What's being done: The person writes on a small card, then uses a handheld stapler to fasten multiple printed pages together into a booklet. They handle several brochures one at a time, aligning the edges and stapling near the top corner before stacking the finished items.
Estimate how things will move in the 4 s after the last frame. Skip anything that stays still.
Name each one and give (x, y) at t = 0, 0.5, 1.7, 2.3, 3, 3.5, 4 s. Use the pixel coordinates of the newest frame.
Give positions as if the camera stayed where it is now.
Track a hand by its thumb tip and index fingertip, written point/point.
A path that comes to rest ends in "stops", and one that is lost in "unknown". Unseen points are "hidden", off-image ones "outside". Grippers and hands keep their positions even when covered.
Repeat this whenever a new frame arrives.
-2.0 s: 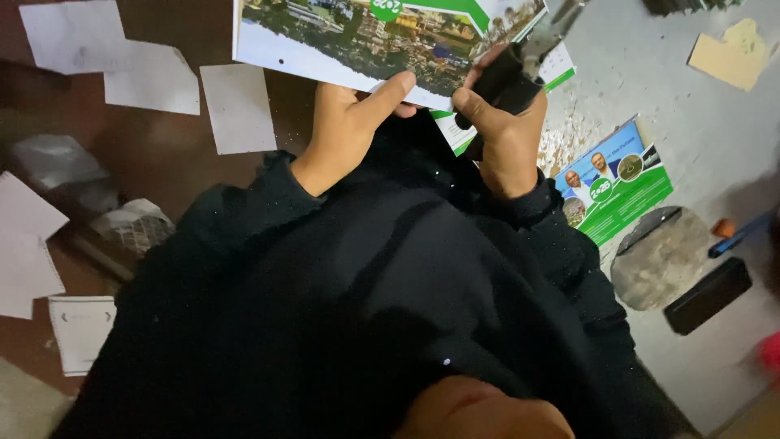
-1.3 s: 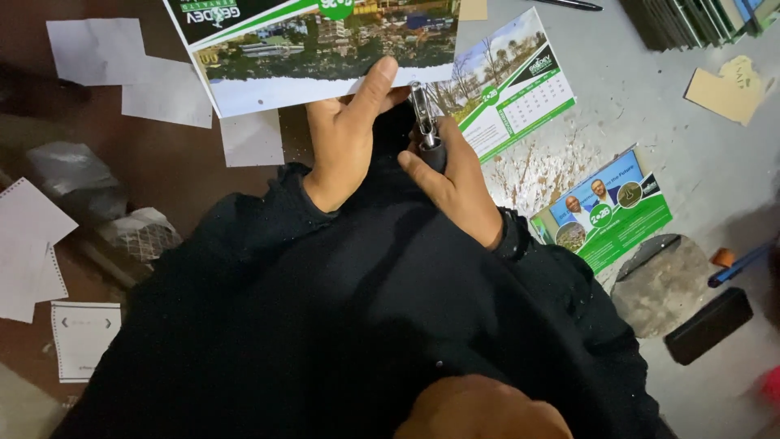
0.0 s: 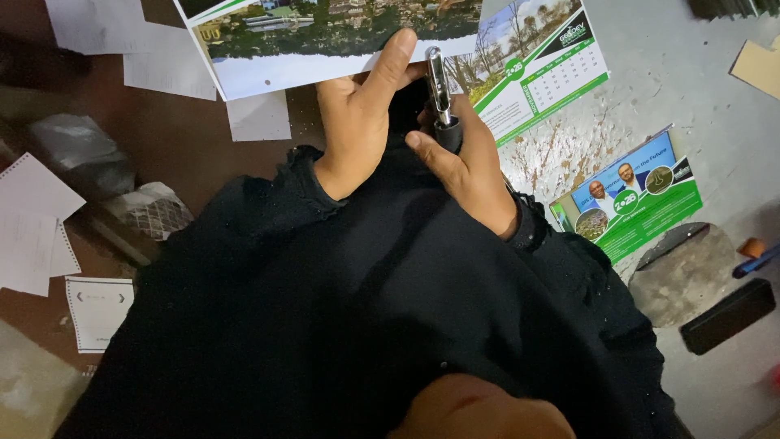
black-handled metal hole punch: (442, 107) (441, 106) (476, 149) (695, 267) (702, 293) stops
calendar pages with town photo: (329, 22) (329, 25) (399, 1) (634, 107) (767, 167) stops
green and blue calendar cover: (629, 199) (629, 199) (629, 199) (629, 199) (627, 210) (638, 231) (655, 220)
left hand: (407, 54)/(410, 79) (406, 53)/(403, 67) (308, 3)/outside (530, 45)/(540, 20) unknown
right hand: (414, 134)/(451, 90) (410, 130)/(432, 107) (467, 183)/(486, 141) (674, 274)/(716, 289) (605, 271)/(651, 261) (685, 317)/(726, 303) (700, 260)/(730, 280)

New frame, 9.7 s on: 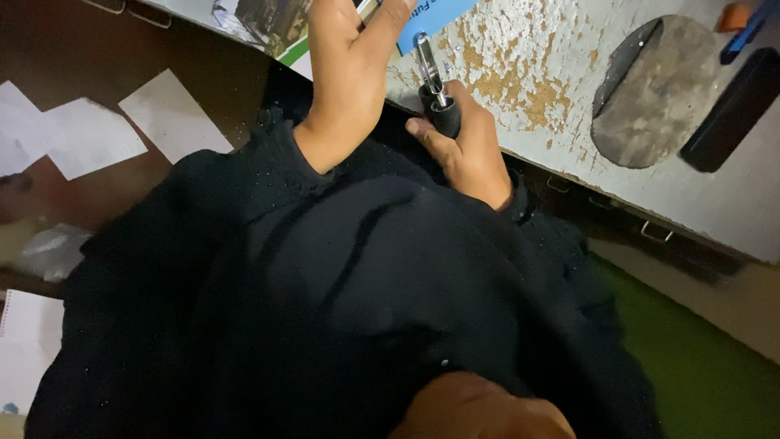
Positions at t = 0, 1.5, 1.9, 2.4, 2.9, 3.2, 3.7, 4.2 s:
black-handled metal hole punch: (434, 88) hidden (628, 105) (628, 105) (597, 81) (575, 95) (499, 87) (493, 84)
green and blue calendar cover: (427, 15) outside outside outside outside outside outside outside
left hand: outside (469, 101)/(466, 95) (533, 102)/(499, 109) (540, 73)/(504, 103) (487, 20)/outside (478, 11)/outside (469, 27)/outside (472, 21)/outside
right hand: (411, 120)/(422, 105) (607, 72)/(606, 60) (539, 77)/(544, 66) (537, 82)/(549, 62) (572, 128)/(620, 98) (523, 142)/(545, 99) (467, 118)/(469, 109) (463, 108)/(463, 92)

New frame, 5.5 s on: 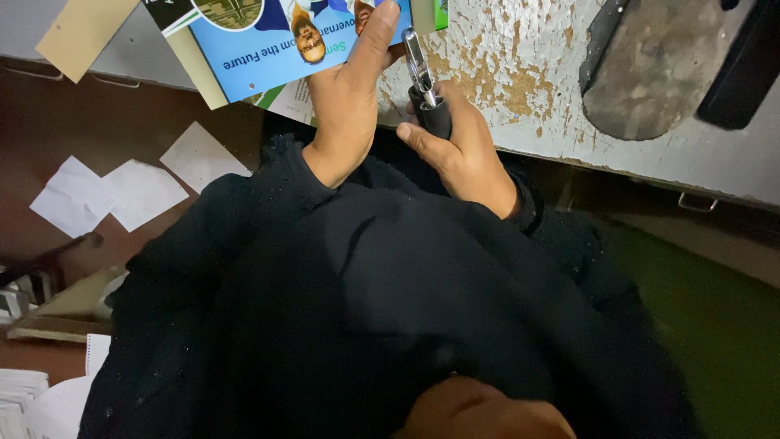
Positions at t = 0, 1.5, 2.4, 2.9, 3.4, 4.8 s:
black-handled metal hole punch: (424, 90) (417, 88) (502, 113) (639, 121) stops
green and blue calendar cover: (290, 30) (284, 25) outside (271, 25) (232, 31) (359, 10)
left hand: (392, 43)/outside (382, 36)/outside outside (246, 107)/(195, 63) (148, 55)/outside (287, 59)/(273, 36)
right hand: (401, 122)/(414, 112) (394, 119)/(401, 102) (484, 139)/(506, 92) (500, 95)/(560, 17) (332, 67)/(353, 10) (373, 33)/outside

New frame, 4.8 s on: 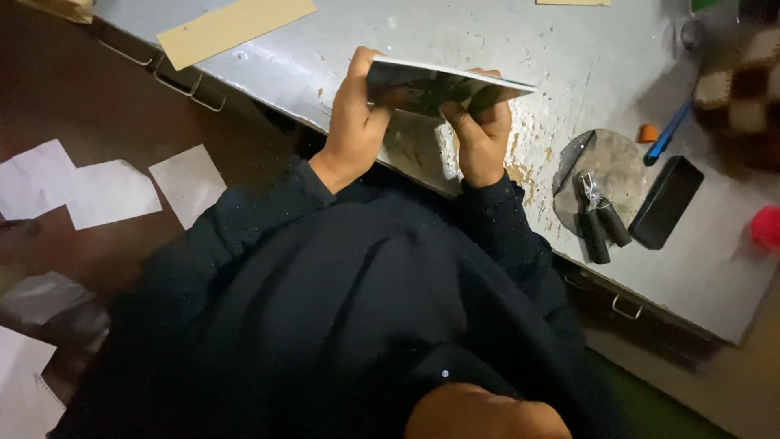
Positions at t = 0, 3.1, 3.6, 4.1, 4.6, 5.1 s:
green and blue calendar cover: (445, 85) (446, 40) (447, 32) (457, 2) (429, 60) outside
left hand: (383, 100)/(388, 81) (349, 53)/(337, 30) outside outside (418, 24)/(394, 2) outside

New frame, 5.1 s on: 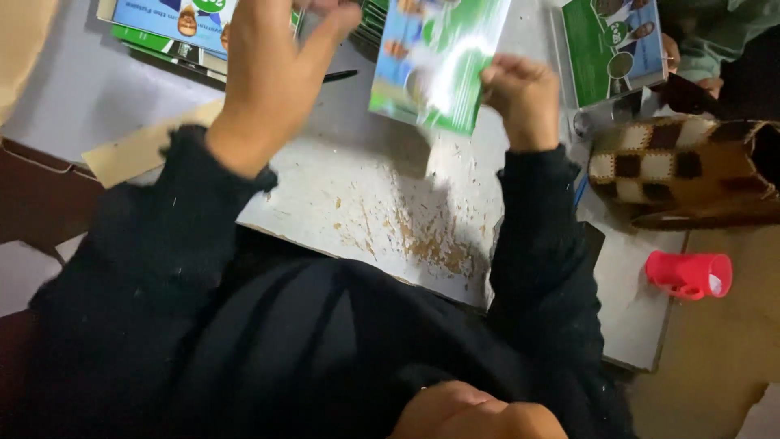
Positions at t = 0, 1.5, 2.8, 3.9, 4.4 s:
black-handled metal hole punch: hidden hidden (532, 277) (569, 220) (521, 210)
green and blue calendar cover: (439, 51) (431, 7) hidden hidden hidden
left hand: (351, 9)/(327, 7) (183, 145)/(160, 116) (258, 286)/(249, 266) (365, 275)/(352, 220) (348, 262)/(334, 220)
right hand: (487, 71)/(490, 65) outside (520, 287)/(551, 270) (562, 240)/(580, 219) (516, 225)/(534, 207)

